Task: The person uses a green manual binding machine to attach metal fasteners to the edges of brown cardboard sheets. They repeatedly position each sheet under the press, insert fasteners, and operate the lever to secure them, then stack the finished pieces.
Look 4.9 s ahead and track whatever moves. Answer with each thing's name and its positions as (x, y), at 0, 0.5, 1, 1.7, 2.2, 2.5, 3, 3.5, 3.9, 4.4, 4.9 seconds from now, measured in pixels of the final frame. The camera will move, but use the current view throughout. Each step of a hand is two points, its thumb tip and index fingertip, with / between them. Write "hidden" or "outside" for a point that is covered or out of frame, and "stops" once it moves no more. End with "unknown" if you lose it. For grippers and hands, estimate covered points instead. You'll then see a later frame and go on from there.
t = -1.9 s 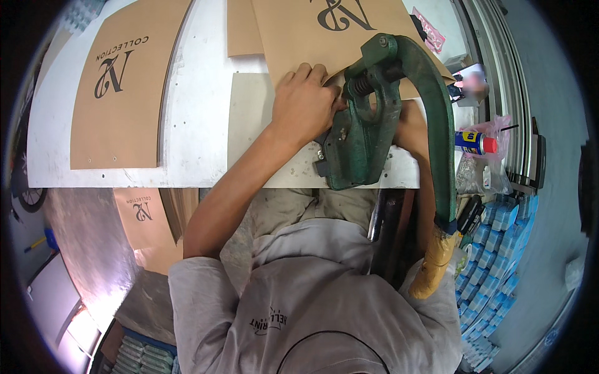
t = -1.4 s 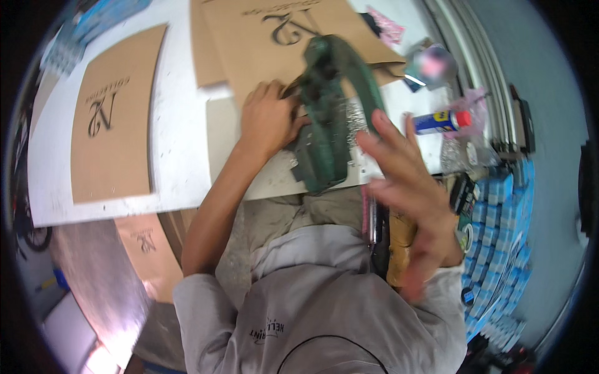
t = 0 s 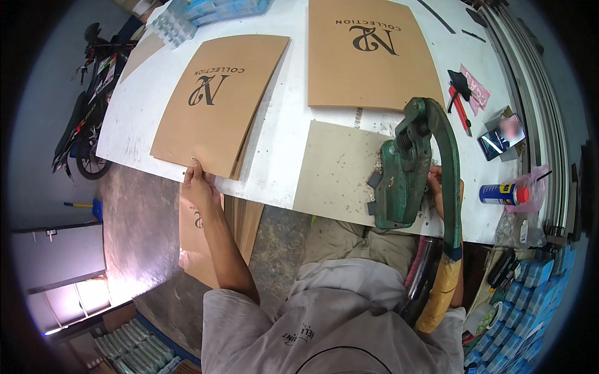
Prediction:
brown printed cardboard sheet: (367, 54) (367, 54) (367, 54) (366, 74) (363, 91) (365, 93) (364, 91) (360, 93) (363, 82) (361, 76) (374, 78)
left hand: (195, 162)/(199, 162) (196, 166)/(199, 165) (312, 122)/(304, 108) (373, 121)/(384, 113) (387, 157)/(387, 145) (391, 157)/(389, 144) (390, 155)/(387, 145) (380, 157)/(385, 143) (376, 141)/(390, 128) (337, 142)/(356, 124) (347, 129)/(364, 118)
right hand: (428, 177)/(429, 170) (423, 171)/(421, 166) (397, 155)/(396, 147) (419, 141)/(412, 138) (422, 147)/(414, 145) (426, 148)/(415, 145) (427, 151)/(421, 151) (415, 253)/(411, 227) (445, 172)/(447, 168) (439, 163)/(438, 160) (396, 159)/(402, 153)

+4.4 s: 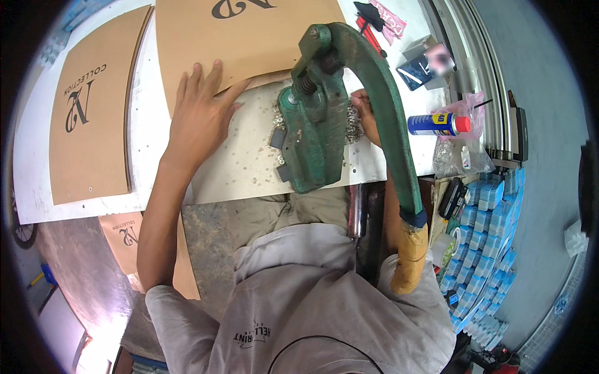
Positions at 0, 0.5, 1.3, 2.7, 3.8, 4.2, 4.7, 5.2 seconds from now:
brown printed cardboard sheet: (248, 23) (259, 24) (287, 33) (227, 10) (225, 6) (222, 5) (223, 10) outside
left hand: (226, 105)/(245, 78) (235, 87)/(254, 69) (298, 105)/(295, 92) (226, 54)/(223, 61) (202, 60)/(208, 64) (199, 52)/(204, 60) (207, 61)/(208, 63) outside
right hand: (355, 102)/(354, 99) (302, 107)/(309, 98) (337, 101)/(336, 102) (354, 120)/(357, 120) (353, 123)/(352, 116) stops

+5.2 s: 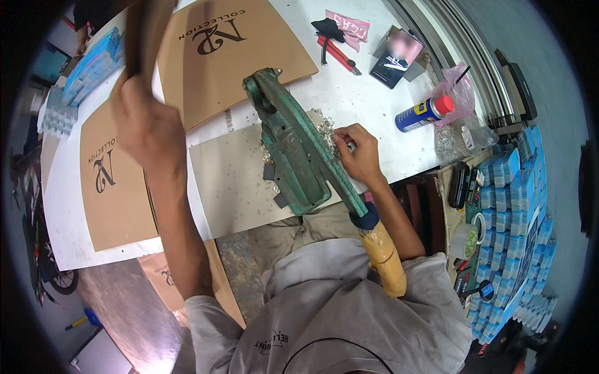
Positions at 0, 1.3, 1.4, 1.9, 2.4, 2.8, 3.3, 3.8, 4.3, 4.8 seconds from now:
brown printed cardboard sheet: (148, 33) (245, 72) (244, 72) (250, 80) (256, 80) (251, 79) (237, 59) (146, 62) (198, 73) (207, 78)
green press lever with taped handle: (332, 168) (332, 168) (332, 168) (332, 168) (332, 168) (313, 165) (329, 156) stops
left hand: (143, 85)/(143, 75) (258, 133)/(264, 118) (259, 132)/(265, 119) (280, 141)/(272, 129) (282, 139)/(276, 128) (279, 139)/(271, 124) (233, 120)/(234, 112) (166, 87)/(170, 90) (234, 120)/(226, 122) (233, 118)/(242, 103)
right hand: (335, 138)/(336, 133) (311, 116)/(307, 114) (318, 113)/(313, 111) (325, 121)/(323, 118) (372, 221)/(342, 123) (368, 277)/(303, 184) (348, 140)/(346, 137) (346, 145)/(349, 142) (344, 135)/(343, 129) (288, 139)/(288, 131)

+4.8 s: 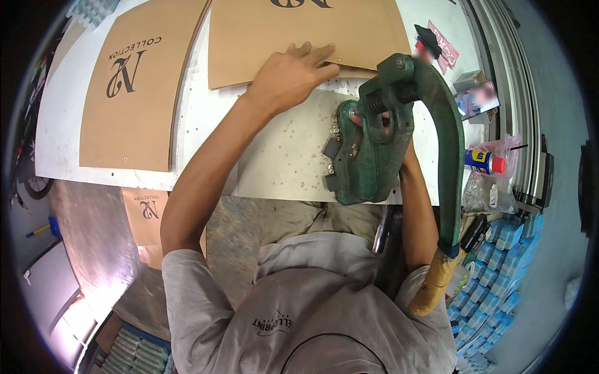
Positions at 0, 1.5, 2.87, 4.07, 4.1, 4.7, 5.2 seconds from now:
brown printed cardboard sheet: (304, 19) (305, 36) (341, 38) (344, 33) (351, 27) (115, 102) (127, 156)
left hand: (312, 73)/(330, 63) (335, 97)/(344, 84) (326, 97)/(335, 88) (304, 73)/(314, 60) (292, 64)/(301, 49) (128, 172)/(125, 169) (158, 164)/(129, 174)
right hand: (358, 122)/(360, 114) (485, 173)/(480, 143) (385, 102)/(380, 100) (422, 153)/(421, 139) (408, 153)/(411, 138) (408, 149)/(407, 144) (410, 146)/(408, 141)

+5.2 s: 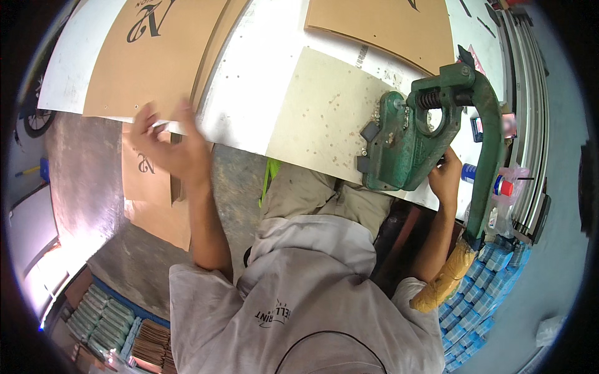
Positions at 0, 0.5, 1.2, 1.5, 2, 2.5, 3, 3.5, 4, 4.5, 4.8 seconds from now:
left hand: (187, 101)/(149, 105) (371, 117)/(369, 104) (374, 122)/(372, 112) (374, 123)/(372, 113) (374, 124)/(371, 114) (374, 124)/(370, 114) (437, 101)/(434, 80) (440, 96)/(436, 80) (427, 104)/(431, 91) (424, 110)/(427, 90) (422, 108)/(425, 88)
right hand: (432, 151)/(431, 147) (433, 150)/(435, 141) (433, 101)/(442, 98) (436, 103)/(446, 101) (436, 104)/(449, 101) (437, 107)/(450, 94) (435, 103)/(448, 96) (431, 101)/(443, 91) (428, 102)/(441, 98) (430, 105)/(443, 104) (428, 108)/(440, 104)

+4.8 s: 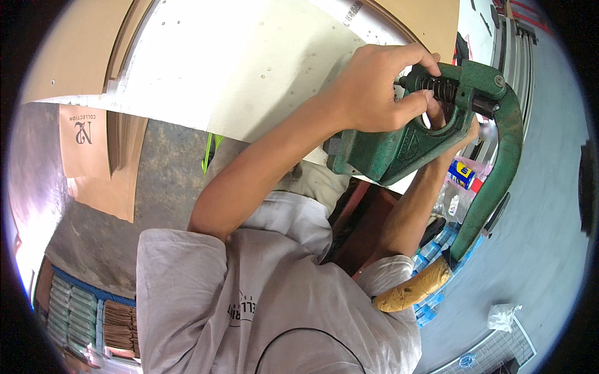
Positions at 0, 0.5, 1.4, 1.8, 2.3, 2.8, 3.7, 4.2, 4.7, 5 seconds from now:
left hand: (424, 96)/(432, 75) (425, 56)/(432, 71) (420, 39)/(430, 66) (418, 35)/(430, 65) (430, 46)/(428, 67) (417, 56)/(425, 59) (408, 68)/(413, 55) (410, 74)/(414, 57) (403, 64)/(401, 41) (398, 76)/(396, 37)
right hand: (421, 93)/(436, 92) (422, 90)/(443, 80) (427, 88)/(449, 75) (427, 93)/(445, 83) (425, 87)/(443, 79) (405, 89)/(429, 72) (410, 87)/(433, 67) (417, 92)/(441, 68) (402, 83)/(415, 88) (451, 69)/(457, 58)

